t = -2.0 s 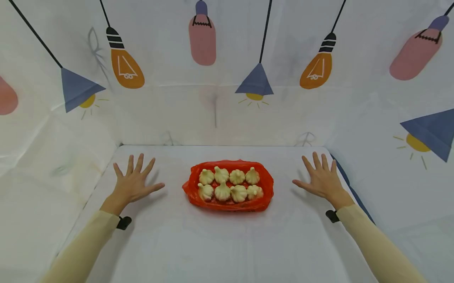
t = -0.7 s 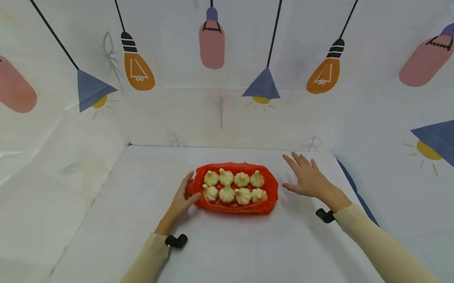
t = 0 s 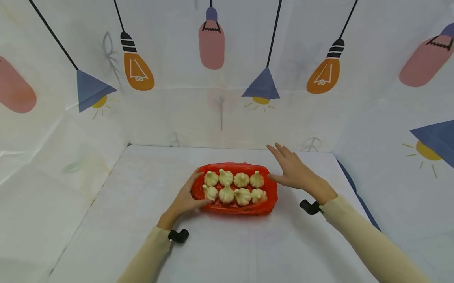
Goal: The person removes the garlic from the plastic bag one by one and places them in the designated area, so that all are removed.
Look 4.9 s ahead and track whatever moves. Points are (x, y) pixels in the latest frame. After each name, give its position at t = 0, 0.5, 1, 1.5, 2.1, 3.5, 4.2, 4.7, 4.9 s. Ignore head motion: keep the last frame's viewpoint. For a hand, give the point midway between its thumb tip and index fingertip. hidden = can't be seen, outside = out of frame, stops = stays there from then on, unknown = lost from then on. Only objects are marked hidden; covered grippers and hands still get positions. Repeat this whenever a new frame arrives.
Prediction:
garlic bulb: (211, 193) (211, 193) (211, 193) (211, 193) (211, 193) (211, 190) (221, 177) (239, 162) (249, 158)
right hand: (270, 163) (238, 175) (215, 187) (209, 190) (207, 195) (212, 192) (222, 179) (242, 164) (252, 159)

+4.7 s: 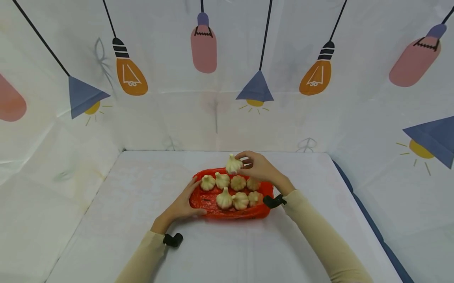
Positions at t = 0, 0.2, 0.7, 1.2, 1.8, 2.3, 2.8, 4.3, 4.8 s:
garlic bulb: (234, 165) (244, 161) (263, 159) (274, 163) (279, 169) stops
right hand: (237, 166) (247, 162) (267, 160) (278, 165) (284, 171) (285, 174) (285, 174) (289, 174) (291, 175)

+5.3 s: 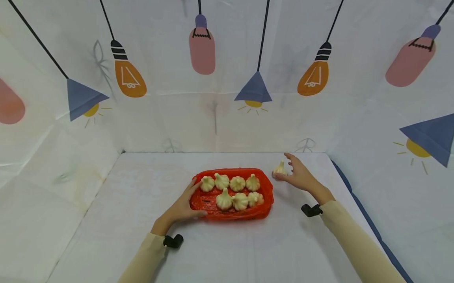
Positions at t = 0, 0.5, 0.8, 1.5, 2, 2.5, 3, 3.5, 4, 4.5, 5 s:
garlic bulb: (207, 184) (207, 184) (207, 184) (207, 184) (207, 184) (207, 184) (206, 184) (206, 185) (206, 183) (208, 180) (212, 175)
right hand: (282, 165) (260, 154) (243, 157) (217, 168) (210, 177) (207, 181) (207, 184) (206, 186) (205, 185) (207, 181) (212, 174)

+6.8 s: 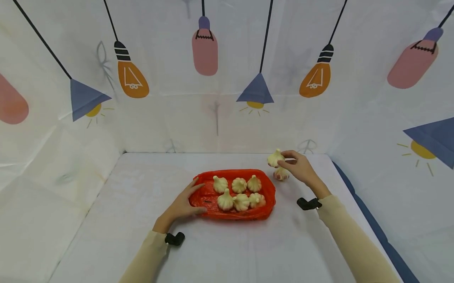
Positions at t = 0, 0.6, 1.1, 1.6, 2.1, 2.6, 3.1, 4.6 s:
garlic bulb: (275, 159) (289, 161) (299, 164) (299, 172) (298, 175) (297, 176) (296, 176) hidden
right hand: (282, 158) (297, 160) (306, 164) (306, 171) (305, 175) (304, 176) (303, 177) (275, 157)

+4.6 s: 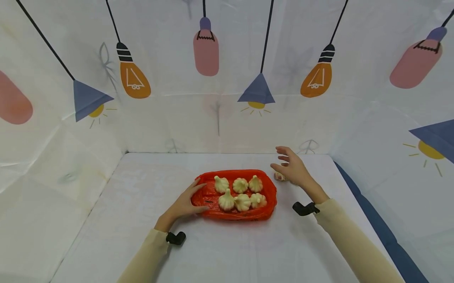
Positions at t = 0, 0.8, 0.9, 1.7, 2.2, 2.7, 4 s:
right hand: (276, 157) (240, 166) (238, 168) (223, 182) stops

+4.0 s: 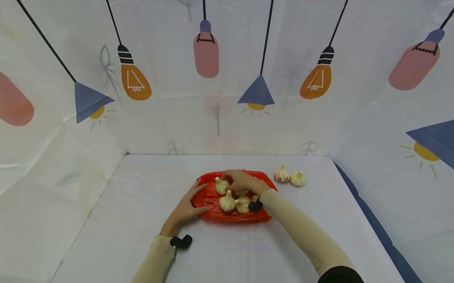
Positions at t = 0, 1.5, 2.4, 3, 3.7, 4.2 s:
garlic bulb: (222, 186) (234, 175) (257, 167) (272, 166) (295, 167) (309, 167)
right hand: (223, 187) (237, 176) (262, 170) (278, 168) (301, 169) (316, 169)

